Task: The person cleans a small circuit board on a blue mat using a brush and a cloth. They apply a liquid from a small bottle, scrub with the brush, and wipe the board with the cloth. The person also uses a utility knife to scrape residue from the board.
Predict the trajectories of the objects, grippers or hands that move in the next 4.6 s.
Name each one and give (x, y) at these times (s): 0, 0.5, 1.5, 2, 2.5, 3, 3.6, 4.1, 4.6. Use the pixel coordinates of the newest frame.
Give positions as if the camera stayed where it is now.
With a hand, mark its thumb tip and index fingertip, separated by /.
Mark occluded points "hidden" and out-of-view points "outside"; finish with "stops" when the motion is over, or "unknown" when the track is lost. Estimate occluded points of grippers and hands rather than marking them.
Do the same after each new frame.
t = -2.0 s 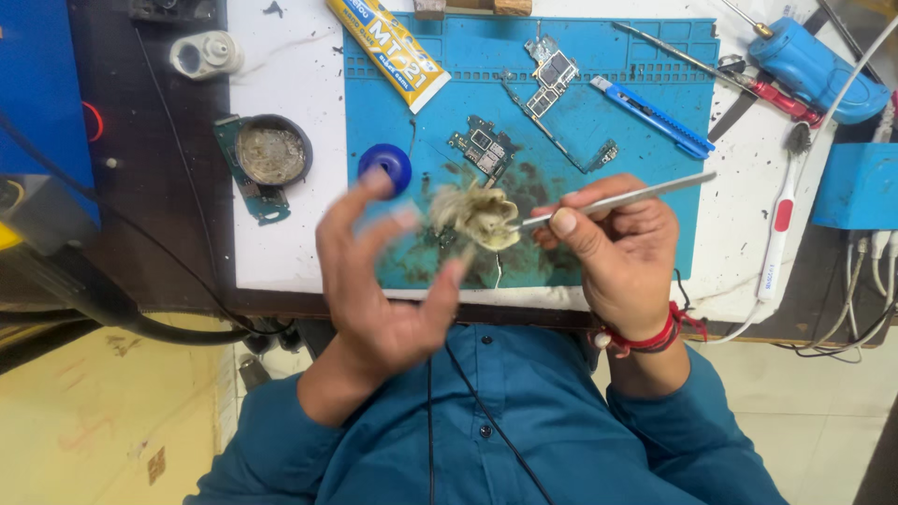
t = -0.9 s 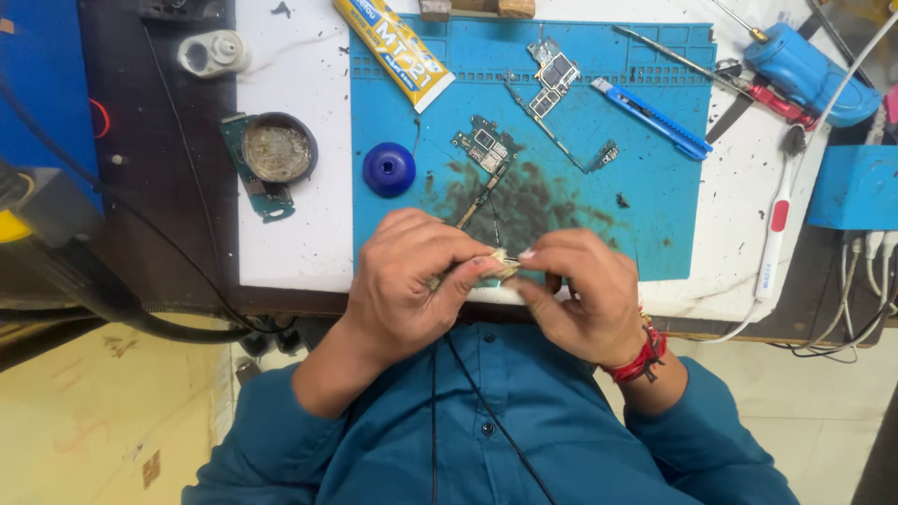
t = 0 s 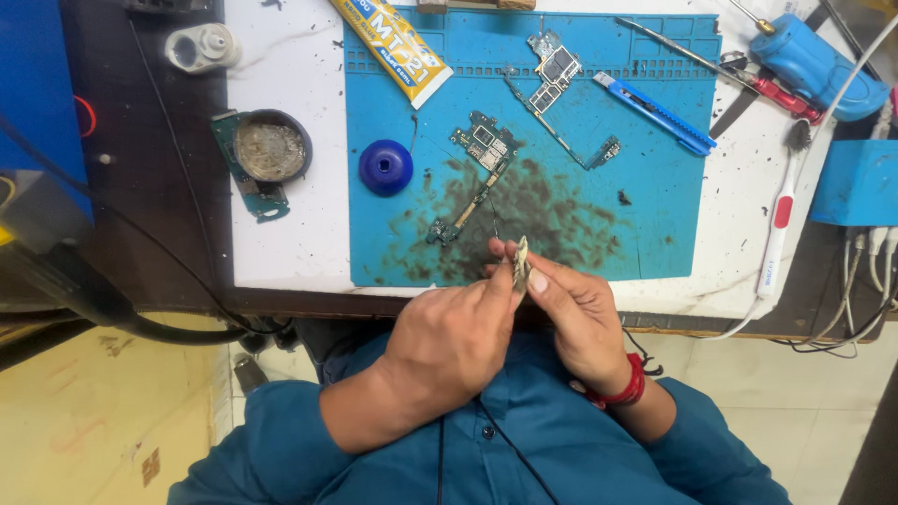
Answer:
stained cream cloth: (521, 267) (575, 266) (494, 187) stops
left hand: (517, 301)/(513, 254) (532, 349)/(538, 297) (472, 214)/(469, 200) (472, 211)/(467, 199) (471, 213)/(470, 197) (469, 212)/(468, 200) (454, 257)/(321, 196) (505, 409)/(513, 388) (461, 241)/(391, 159)
right hand: (538, 278)/(512, 247) (593, 244)/(575, 215) (508, 204)/(504, 188) stops

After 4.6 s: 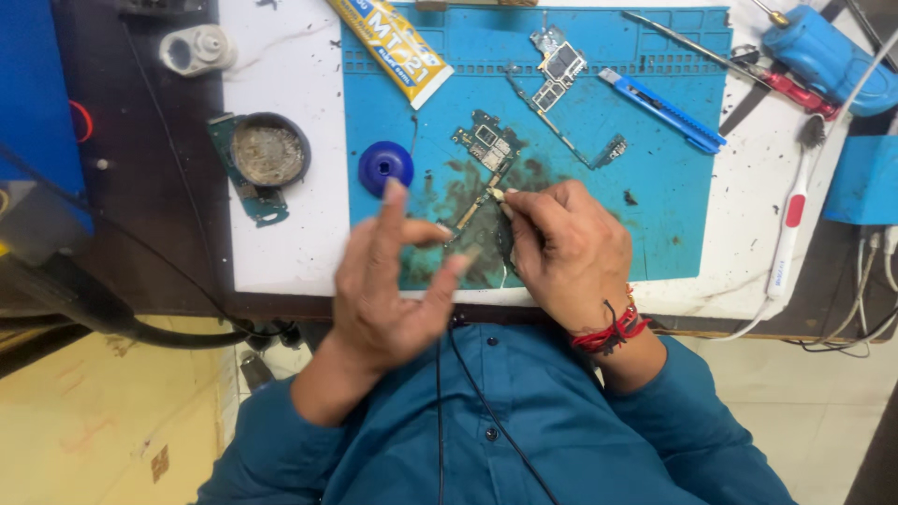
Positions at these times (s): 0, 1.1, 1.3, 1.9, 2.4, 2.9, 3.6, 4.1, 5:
stained cream cloth: (498, 195) (497, 192) (496, 188) (491, 195) (492, 194) (491, 197) (521, 187) (510, 190) (532, 183)
round dark blue dome: (384, 167) (450, 225) (454, 222) (450, 220) (453, 217) (454, 216) (423, 200) (416, 189) (389, 146)
left hand: (468, 253)/(397, 174) (460, 248)/(436, 177) (463, 243)/(453, 185) (466, 241)/(441, 185) (466, 237)/(445, 186) (467, 238)/(447, 187) (445, 226)/(406, 185) (434, 211)/(402, 147) (474, 242)/(469, 191)
right hand: (512, 211)/(509, 197) (508, 207)/(510, 195) (509, 206)/(508, 193) (506, 214)/(501, 199) (505, 210)/(501, 198) (503, 214)/(501, 199) (528, 197)/(533, 187) (519, 202)/(523, 192) (538, 194)/(544, 184)

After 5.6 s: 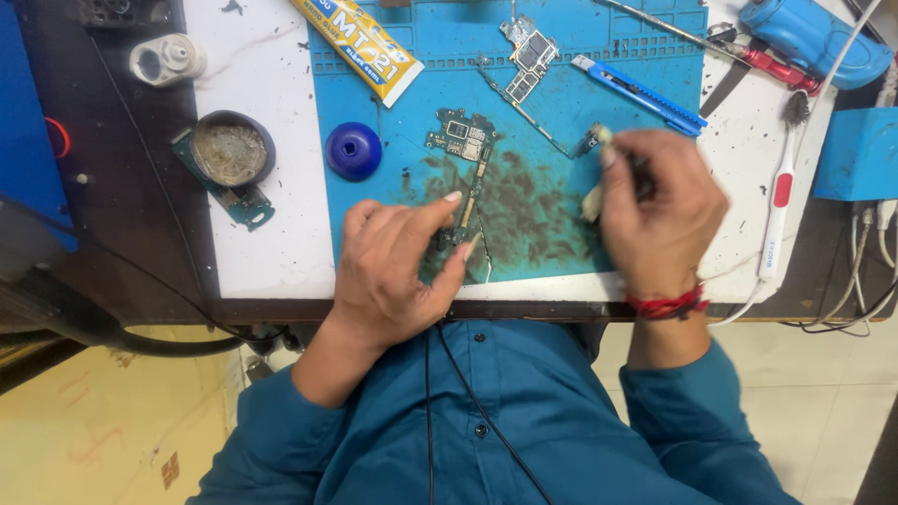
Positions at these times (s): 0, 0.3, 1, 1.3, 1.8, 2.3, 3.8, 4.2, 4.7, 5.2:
stained cream cloth: (598, 168) (682, 36) (695, 28) (588, 148) (602, 165) (540, 181) (553, 170) (511, 161) (503, 162) (501, 162)
circuit board with silver shields: (529, 62) (529, 62) (529, 62) (532, 64) (572, 16) stops
blue utility knife: (640, 95) (640, 95) (640, 95) (629, 157) (540, 173) hidden (655, 138) stops
red screwdriver: (779, 69) hidden hidden hidden (494, 166) (460, 152) (719, 38) stops
thin metal spudger: (666, 27) (666, 27) (608, 70) (579, 92) (368, 177) (314, 174) (383, 179) (386, 171) (391, 172) (395, 173)
white and red toothbrush: (782, 189) (776, 198) (764, 217) (759, 226) stops
left hand: (461, 247)/(453, 196) (444, 234)/(429, 202) (433, 229)/(426, 214) (493, 230)/(484, 163) (465, 187)/(468, 165) (385, 158)/(399, 144) (449, 159)/(460, 138) (450, 156)/(457, 146) stops
right hand: (613, 150)/(623, 148) (692, 53)/(696, 46) (703, 49)/(701, 28) (573, 150)/(586, 138) (601, 151)/(623, 140) (544, 188)/(546, 173) (558, 156)/(557, 125) (522, 170)/(525, 161) (518, 172)/(515, 160) (516, 174)/(514, 162)

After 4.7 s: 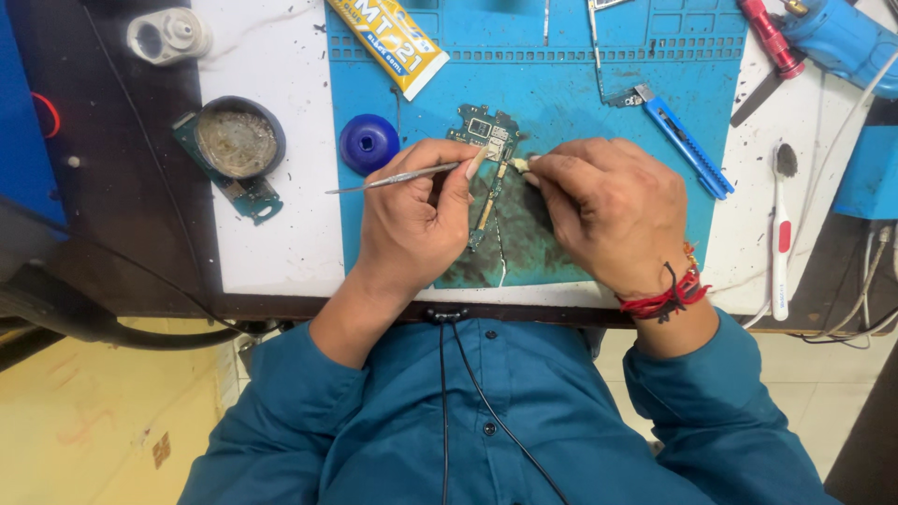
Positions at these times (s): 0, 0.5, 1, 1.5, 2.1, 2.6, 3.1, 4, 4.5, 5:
stained cream cloth: (522, 166) (520, 166) (520, 168) (514, 183) (499, 207) (506, 174) (503, 196) (789, 161) (692, 157) (522, 228)
metal tweezers: hidden hidden hidden hidden hidden hidden hidden (711, 132) (726, 136) (743, 141)
thin metal spudger: (403, 177) (407, 178) (404, 179) (408, 181) (410, 184) (407, 182) (410, 183) (405, 174) (390, 146) (404, 142)
left hand: (472, 160)/(477, 153) (473, 160)/(477, 153) (470, 160)/(473, 152) (470, 162)/(473, 153) (470, 164)/(474, 156) (469, 163)/(471, 157) (470, 167)/(473, 159) (468, 159)/(473, 150) (442, 166)/(467, 170) (503, 220)/(456, 244)
right hand: (538, 177)/(536, 165) (535, 179)/(534, 167) (532, 182)/(535, 176) (527, 194)/(529, 188) (515, 220)/(515, 211) (520, 175)/(521, 165) (526, 203)/(523, 190) (874, 111)/(859, 119) (738, 137)/(750, 92) (563, 225)/(556, 151)

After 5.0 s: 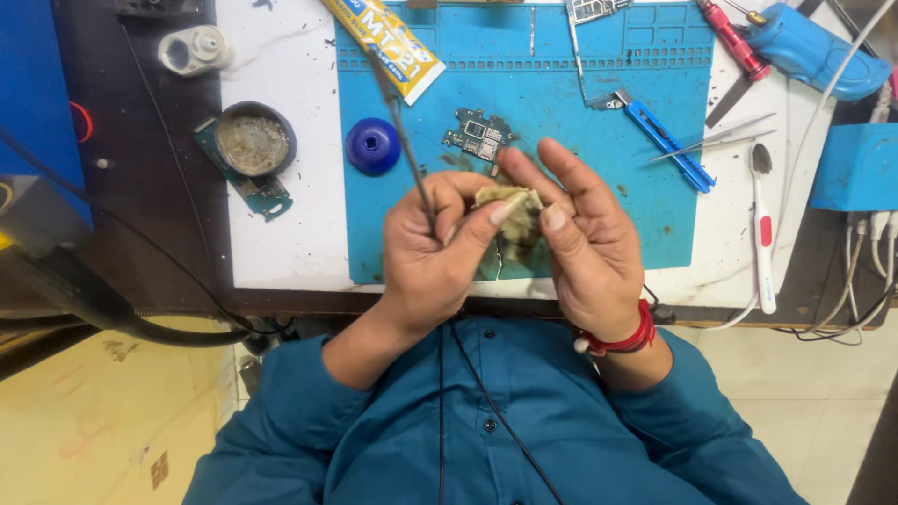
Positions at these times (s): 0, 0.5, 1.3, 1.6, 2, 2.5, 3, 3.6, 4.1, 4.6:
stained cream cloth: (514, 217) (529, 262) (582, 198) (565, 200) (506, 193) (500, 180) (501, 183) (505, 195) stops
thin metal spudger: (403, 137) (430, 175) (501, 138) (386, 115) (347, 144) (400, 158) (414, 168) (413, 170) stops
left hand: (496, 210)/(451, 233) (505, 230)/(461, 254) (470, 171)/(449, 170) (404, 181)/(407, 189) (432, 142)/(442, 121) (459, 157)/(468, 143) (463, 156)/(470, 146) stops
right hand: (552, 213)/(543, 145) (553, 259)/(541, 251) (574, 189)/(574, 172) (557, 192)/(559, 175) (502, 214)/(501, 186) (502, 220)/(497, 189) (505, 228)/(496, 190) (516, 229)/(502, 193) stops

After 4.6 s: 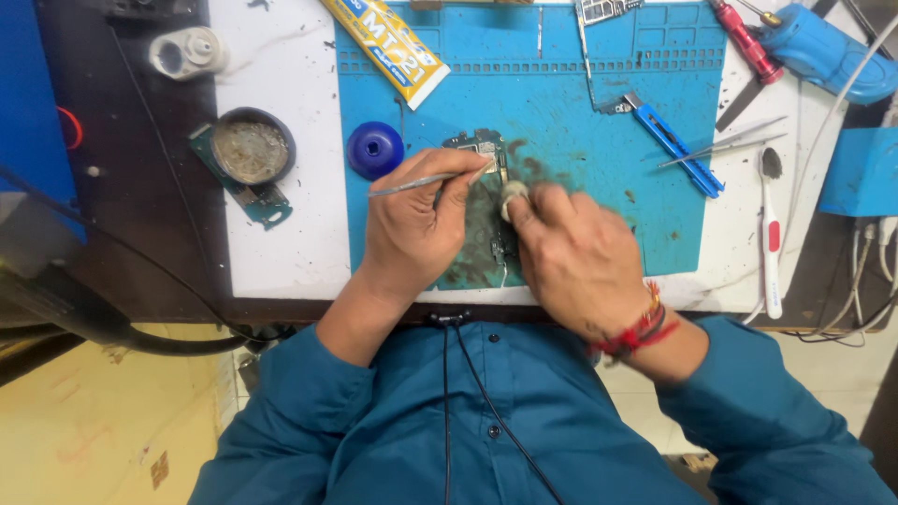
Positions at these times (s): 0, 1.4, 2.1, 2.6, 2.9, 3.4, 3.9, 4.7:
stained cream cloth: (514, 198) (516, 194) (516, 188) (508, 191) (511, 198) (508, 192) (558, 97) (562, 64)
thin metal spudger: (417, 182) (412, 183) (415, 180) (409, 178) (413, 186) (416, 180) (406, 189) (342, 145)
round dark tin: (253, 147) (253, 147) (253, 147) (253, 147) (253, 147) (253, 147) (253, 147) (222, 134)
left hand: (470, 167)/(475, 156) (470, 169)/(476, 158) (474, 169)/(479, 158) (466, 168)/(474, 158) (469, 169)/(474, 158) (464, 167)/(471, 158) (461, 165)/(468, 149) (351, 162)/(313, 131)
right hand: (523, 234)/(507, 200) (534, 232)/(511, 194) (538, 231)/(517, 190) (521, 232)/(504, 200) (519, 233)/(505, 203) (518, 220)/(506, 190) (588, 207)/(607, 161) (663, 130)/(674, 124)

